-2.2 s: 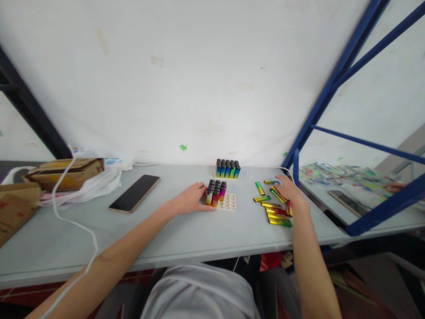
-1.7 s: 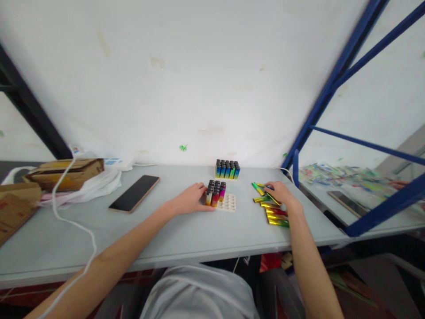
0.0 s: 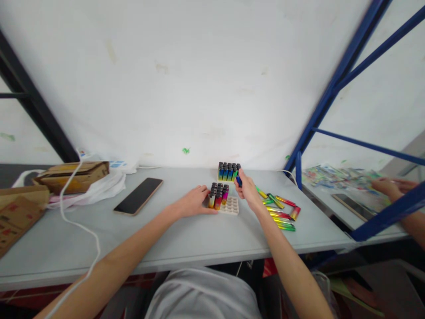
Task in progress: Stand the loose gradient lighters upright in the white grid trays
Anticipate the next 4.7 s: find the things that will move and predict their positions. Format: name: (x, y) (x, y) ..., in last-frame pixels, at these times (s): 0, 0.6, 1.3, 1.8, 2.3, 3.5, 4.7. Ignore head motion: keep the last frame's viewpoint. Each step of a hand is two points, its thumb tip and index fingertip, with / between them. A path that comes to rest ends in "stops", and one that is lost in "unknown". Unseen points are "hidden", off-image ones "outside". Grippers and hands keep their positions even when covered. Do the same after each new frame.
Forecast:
blue-yellow gradient lighter: (239, 182) (226, 199) stops
green-yellow gradient lighter: (268, 201) (268, 201) (268, 201) (268, 201) (264, 201) (238, 179) (239, 179)
right hand: (239, 167)/(237, 184) (224, 192)/(226, 193) (223, 201)/(228, 199) (238, 187)/(242, 187) (272, 204)/(266, 199) (230, 175)/(233, 186) (231, 175)/(235, 186)

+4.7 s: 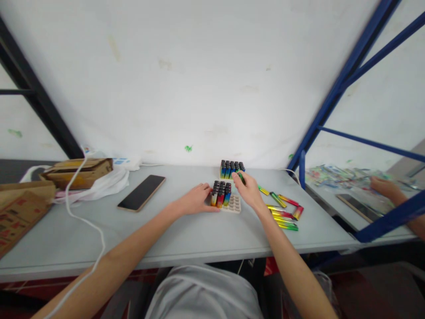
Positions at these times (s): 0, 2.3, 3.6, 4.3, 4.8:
green-yellow gradient lighter: (241, 177) (225, 202) stops
green-yellow gradient lighter: (264, 191) (257, 188) (248, 180) (232, 189) (231, 191)
right hand: (233, 174)/(237, 185) (257, 191)/(257, 189) (245, 170)/(248, 184) (230, 185)/(235, 183) (235, 195)/(234, 191)

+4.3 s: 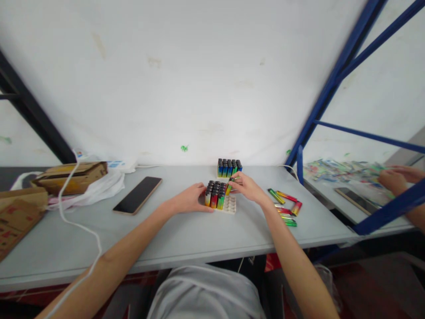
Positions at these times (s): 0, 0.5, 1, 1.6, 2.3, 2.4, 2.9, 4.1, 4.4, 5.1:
red-yellow gradient lighter: (286, 196) (286, 196) (277, 191) (268, 187) (257, 185) (257, 185) (262, 174) (240, 175) (235, 189) (229, 192)
green-yellow gradient lighter: (276, 196) (276, 196) (276, 196) (257, 189) (250, 189) stops
green-yellow gradient lighter: (290, 222) (290, 222) (290, 222) (259, 207) (253, 209) stops
silver-gold gradient lighter: (270, 204) (270, 204) (270, 204) (254, 193) (242, 193) stops
red-yellow gradient lighter: (284, 211) (284, 211) (284, 211) (257, 199) (249, 198) stops
right hand: (227, 183)/(232, 181) (232, 193)/(231, 188) (276, 203)/(272, 196) (255, 201)/(253, 190) (259, 185)/(260, 184) (257, 188)/(260, 187) (261, 167)/(260, 170) (235, 173)/(236, 180) (231, 182)/(233, 187) (228, 191)/(231, 188)

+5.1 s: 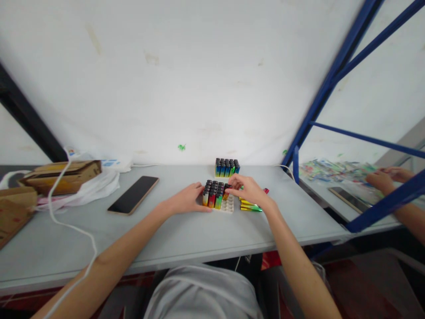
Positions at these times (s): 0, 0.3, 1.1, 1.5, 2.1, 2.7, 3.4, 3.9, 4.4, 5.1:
silver-gold gradient lighter: (249, 206) (249, 206) (249, 206) (251, 204) (254, 195) (245, 178) (238, 177) (233, 178) (227, 196) (226, 196)
right hand: (226, 191)/(229, 188) (231, 186)/(232, 185) (258, 205)/(257, 202) (259, 208)/(258, 207) (260, 192)/(261, 190) (244, 165)/(242, 168) (233, 177)/(238, 185) (231, 175)/(230, 180) (227, 194)/(234, 201) (250, 181)/(251, 186)

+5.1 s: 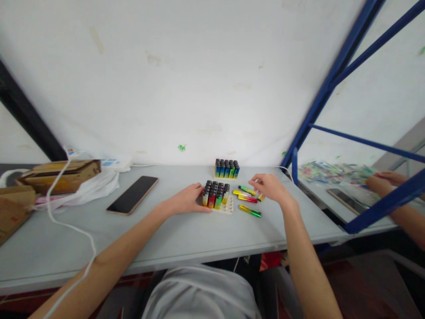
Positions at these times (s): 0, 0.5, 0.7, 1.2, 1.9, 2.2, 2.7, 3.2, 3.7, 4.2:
red-yellow gradient lighter: (261, 196) (262, 187) (254, 178) (238, 178) (236, 178) (234, 188) (226, 199) stops
green-yellow gradient lighter: (248, 190) (248, 190) (248, 190) (248, 190) (248, 190) (248, 190) (248, 190) (248, 190) (246, 189) (248, 175)
right hand: (249, 182)/(250, 187) (258, 186)/(258, 186) (250, 174)/(249, 177) (228, 175)/(236, 186) (231, 175)/(232, 183) (229, 183)/(239, 193) (224, 201)/(230, 209) (247, 189)/(245, 193) (245, 190)/(244, 189) (244, 176)/(247, 172)

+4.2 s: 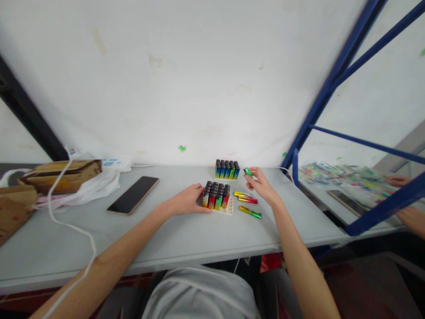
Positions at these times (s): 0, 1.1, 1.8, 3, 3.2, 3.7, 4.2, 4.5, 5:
green-yellow gradient lighter: (249, 175) (239, 178) (226, 203) stops
green-yellow gradient lighter: (250, 212) (250, 212) (250, 212) (250, 212) (250, 212) (250, 211) (242, 186) (245, 178) (238, 175)
right hand: (244, 177)/(248, 173) (234, 178)/(238, 186) (226, 203)/(230, 210) (249, 200)/(248, 197) (248, 201)/(248, 196) (250, 211)/(252, 208) (242, 191)/(242, 190) (241, 175)/(243, 178) (234, 170)/(238, 182)

